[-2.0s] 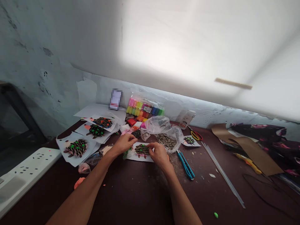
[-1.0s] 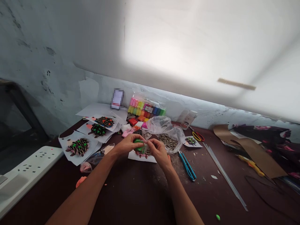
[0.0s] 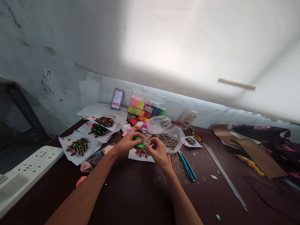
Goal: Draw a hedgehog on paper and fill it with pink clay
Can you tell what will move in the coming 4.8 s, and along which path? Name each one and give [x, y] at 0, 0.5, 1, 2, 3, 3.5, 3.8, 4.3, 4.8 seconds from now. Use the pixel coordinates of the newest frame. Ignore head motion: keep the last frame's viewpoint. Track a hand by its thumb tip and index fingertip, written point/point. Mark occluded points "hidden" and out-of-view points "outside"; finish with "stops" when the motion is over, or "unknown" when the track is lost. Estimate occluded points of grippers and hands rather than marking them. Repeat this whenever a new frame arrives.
small bag of green clay: [141, 144] [141, 143] [142, 140] [142, 142] [143, 140] [141, 139] [132, 141] [135, 151] [134, 151]
left hand: [147, 141]/[145, 139] [146, 138]/[145, 138] [147, 142]/[148, 135] [147, 143]/[146, 139] [147, 141]/[145, 136] [143, 138]/[143, 134] [139, 130]/[138, 138] [151, 139]/[147, 150] [150, 139]/[146, 144]
right hand: [147, 145]/[148, 144] [147, 144]/[145, 144] [149, 144]/[146, 145] [145, 144]/[144, 147] [148, 143]/[146, 143] [159, 134]/[156, 136] [156, 136]/[155, 138] [149, 140]/[148, 143] [149, 140]/[145, 141]

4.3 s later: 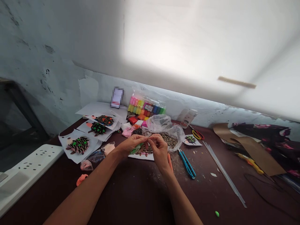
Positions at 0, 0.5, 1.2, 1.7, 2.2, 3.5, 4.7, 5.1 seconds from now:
small bag of green clay: [135, 149] [134, 149] [135, 150] [134, 150] [131, 144] stops
left hand: [151, 137]/[147, 148] [150, 137]/[146, 142] [151, 139]/[146, 147] [150, 139]/[146, 148] [144, 133]/[145, 136] stops
right hand: [149, 138]/[148, 141] [149, 138]/[145, 139] [147, 142]/[148, 142] [150, 139]/[148, 141] [152, 144]/[149, 145] [149, 151]/[147, 150] stops

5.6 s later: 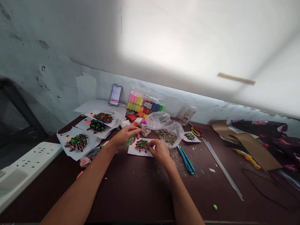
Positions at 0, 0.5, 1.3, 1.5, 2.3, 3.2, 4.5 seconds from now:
left hand: [143, 131]/[143, 133] [143, 131]/[143, 133] [135, 128]/[134, 132] unknown
right hand: [151, 148]/[147, 147] [150, 147]/[147, 147] [158, 140]/[155, 142] [159, 143]/[157, 144] [156, 145]/[154, 146] [158, 145]/[156, 144] [159, 145]/[156, 144]

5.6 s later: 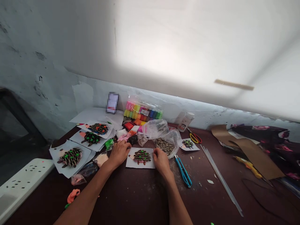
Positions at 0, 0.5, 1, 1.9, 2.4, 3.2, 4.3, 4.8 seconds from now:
paper with clay and seed hedgehog: [141, 157] [141, 157] [140, 159] [122, 155] [93, 150] [75, 154] hidden hidden
left hand: [129, 148]/[131, 148] [128, 149]/[129, 150] [128, 148]/[131, 147] [111, 140]/[116, 137] [84, 133]/[91, 129] [68, 136]/[77, 133] [127, 140]/[131, 141] [125, 143]/[129, 144]
right hand: [155, 155]/[152, 154] [155, 155]/[152, 155] [155, 154]/[152, 154] [135, 153]/[135, 155] [105, 151]/[111, 152] [87, 157]/[88, 157] unknown

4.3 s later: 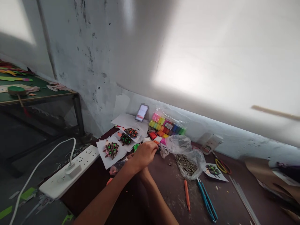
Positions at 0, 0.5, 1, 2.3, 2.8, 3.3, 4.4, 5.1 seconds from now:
left hand: [155, 149]/[158, 151] [153, 152]/[155, 153] [134, 136]/[138, 136] [98, 142]/[102, 140] [98, 143]/[102, 142] [101, 144]/[103, 143] [100, 145]/[103, 141] [102, 140]/[106, 136]

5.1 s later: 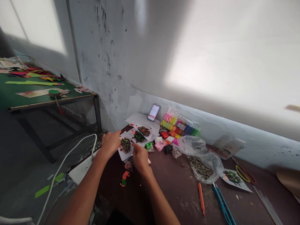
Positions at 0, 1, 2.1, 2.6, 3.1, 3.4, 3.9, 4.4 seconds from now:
left hand: [118, 136]/[121, 133] [121, 139]/[129, 138] [121, 133]/[129, 129] [141, 139]/[151, 136] [172, 147]/[175, 150] [175, 150]/[177, 153] [170, 157]/[175, 154] [166, 155]/[170, 152]

